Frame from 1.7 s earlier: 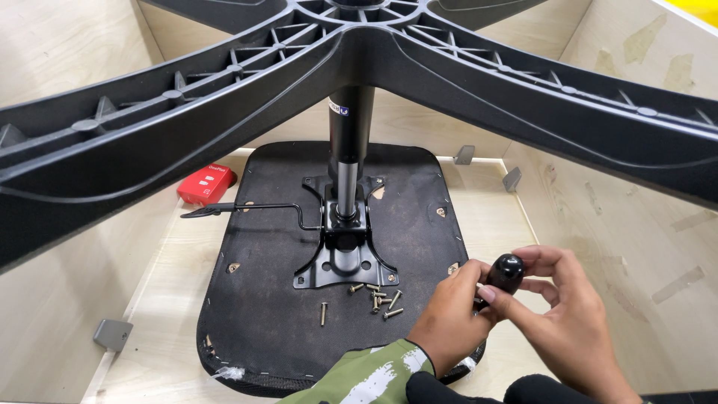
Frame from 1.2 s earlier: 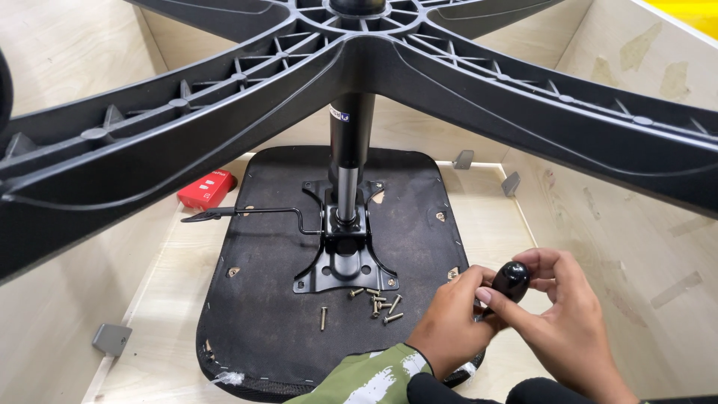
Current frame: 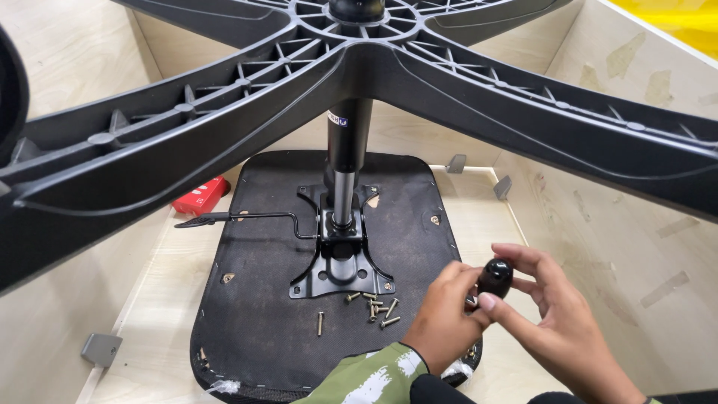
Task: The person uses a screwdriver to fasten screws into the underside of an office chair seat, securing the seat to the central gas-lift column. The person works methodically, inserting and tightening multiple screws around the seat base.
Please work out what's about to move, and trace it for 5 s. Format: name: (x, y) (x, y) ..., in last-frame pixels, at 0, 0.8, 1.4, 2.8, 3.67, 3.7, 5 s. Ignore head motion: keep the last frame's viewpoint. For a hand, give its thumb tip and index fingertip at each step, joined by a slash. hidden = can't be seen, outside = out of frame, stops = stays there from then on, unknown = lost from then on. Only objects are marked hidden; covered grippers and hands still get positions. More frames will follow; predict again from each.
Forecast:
black-handled screwdriver: (492, 282) (488, 274) (482, 276) (498, 289) (505, 299) (506, 297) (508, 290)
left hand: (499, 305)/(495, 272) (486, 296)/(481, 243) (481, 300)/(485, 247) (496, 310)/(493, 281) (507, 320)/(500, 297) (509, 319)/(502, 296) (509, 314)/(504, 288)
right hand: (489, 302)/(502, 254) (482, 290)/(491, 244) (470, 289)/(486, 247) (486, 307)/(503, 268) (487, 314)/(484, 294) (488, 312)/(484, 291) (493, 310)/(486, 289)

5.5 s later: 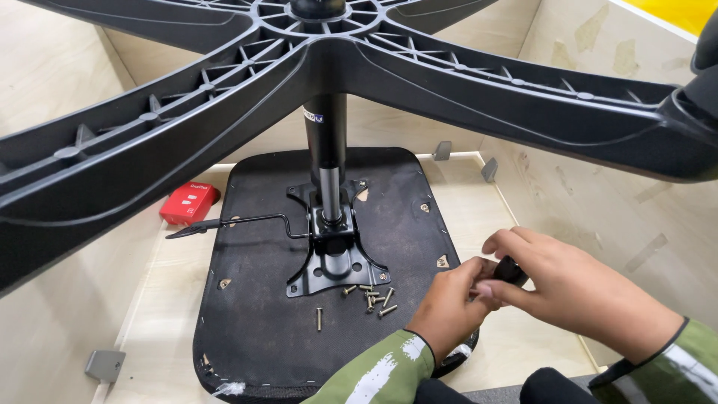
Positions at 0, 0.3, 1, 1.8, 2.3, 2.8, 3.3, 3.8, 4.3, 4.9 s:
black-handled screwdriver: (507, 273) (509, 287) (506, 318) (507, 308) (501, 300) (511, 300) (509, 304) (520, 301) (518, 304) (526, 314)
left hand: (501, 293)/(501, 272) (500, 319)/(487, 302) (468, 335)/(464, 328) (464, 334)/(465, 325) (446, 322)/(450, 303) (439, 319)/(447, 301) stops
right hand: (479, 289)/(487, 256) (486, 270)/(520, 262) (506, 341)/(515, 324) (521, 308)/(527, 301) (511, 311)/(515, 290) (514, 281)/(552, 295) (522, 317)/(533, 294) (530, 306)/(561, 285) (538, 318)/(536, 300) (532, 307)/(553, 310)

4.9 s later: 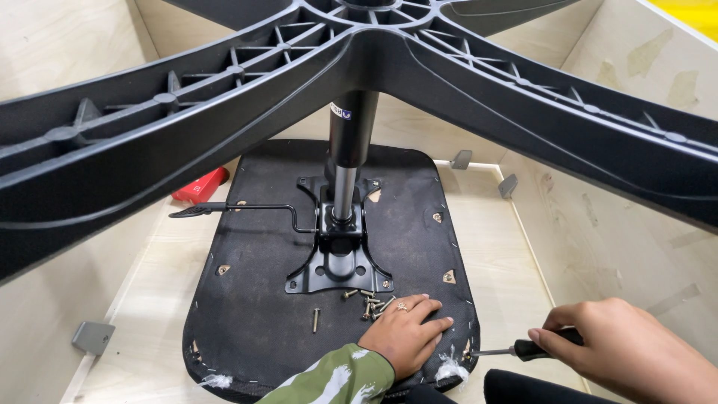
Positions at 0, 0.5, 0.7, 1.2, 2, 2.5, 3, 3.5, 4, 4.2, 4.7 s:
black-handled screwdriver: (532, 348) (508, 333) (499, 337) (522, 332) (522, 341) (561, 318) (536, 339) (532, 347) (527, 346) (520, 342) (520, 333)
left hand: (437, 339)/(448, 322) (467, 367)/(466, 353) (466, 367)/(467, 353) (466, 364)/(467, 352) (459, 360)/(465, 353) (471, 362)/(462, 337) (466, 357)/(465, 333) (465, 351)/(464, 333) stops
right hand: (539, 342)/(560, 347) (518, 341)/(525, 322) (493, 333)/(516, 327) (537, 347)/(540, 314) (523, 330)/(558, 338) (573, 308)/(605, 327) (538, 333)/(562, 335) (534, 341)/(557, 344) (525, 341)/(551, 342) (524, 327)/(554, 338) (523, 320)/(553, 327)

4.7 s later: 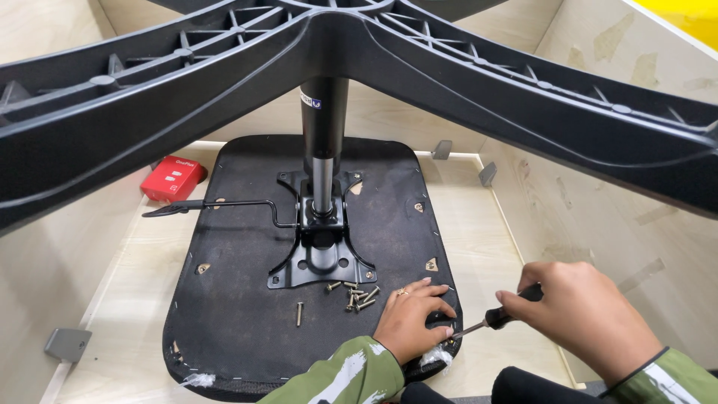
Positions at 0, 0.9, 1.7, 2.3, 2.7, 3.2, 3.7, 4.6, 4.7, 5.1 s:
black-handled screwdriver: (501, 315) (493, 313) (493, 322) (504, 321) (489, 331) (488, 327) (496, 326) (414, 284) (405, 289) (393, 296)
left hand: (450, 336)/(451, 321) (473, 340)/(465, 333) (473, 343)/(468, 339) (473, 343)/(470, 339) (469, 346)/(468, 341) (468, 343)/(467, 337) (441, 334)/(452, 327) (349, 325)/(361, 304) (345, 324)/(358, 306) (328, 305)/(334, 292)
right hand: (504, 303)/(533, 308) (509, 312)/(503, 304) (499, 300)/(518, 305) (515, 278)/(535, 306) (493, 348)/(508, 336) (473, 320)/(496, 317) (481, 291)/(509, 300) (443, 290)/(419, 295) (427, 293)/(404, 299) (388, 327)/(381, 304)

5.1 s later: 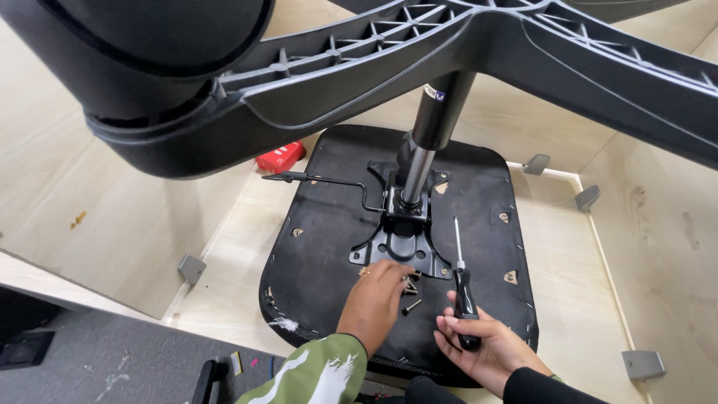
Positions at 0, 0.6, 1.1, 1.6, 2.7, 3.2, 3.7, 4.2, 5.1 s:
metal screw: hidden (278, 272) (263, 289) hidden hidden hidden (262, 293) hidden hidden
left hand: (402, 284)/(410, 272) (282, 272)/(276, 267) (261, 294)/(261, 284) (271, 294)/(270, 282) (267, 294)/(273, 275) (265, 304)/(286, 283) (267, 294)/(263, 286) (273, 288)/(268, 279) (271, 294)/(270, 280)
right hand: (455, 319)/(448, 297) (443, 305)/(448, 297) (445, 306)/(448, 296) (447, 307)/(448, 298) (447, 315)/(447, 305) (447, 309)/(447, 301) stops

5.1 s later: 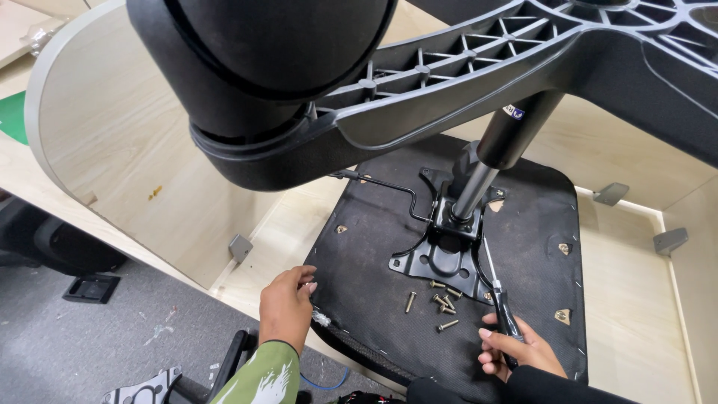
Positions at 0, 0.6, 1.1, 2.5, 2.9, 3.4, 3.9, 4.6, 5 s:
left hand: (311, 286)/(311, 272) (310, 285)/(311, 273) (318, 283)/(307, 277) (311, 288)/(324, 272) (315, 286)/(311, 278) (313, 287)/(311, 272) (310, 287)/(308, 266) (326, 294)/(320, 266) (313, 294)/(311, 255)

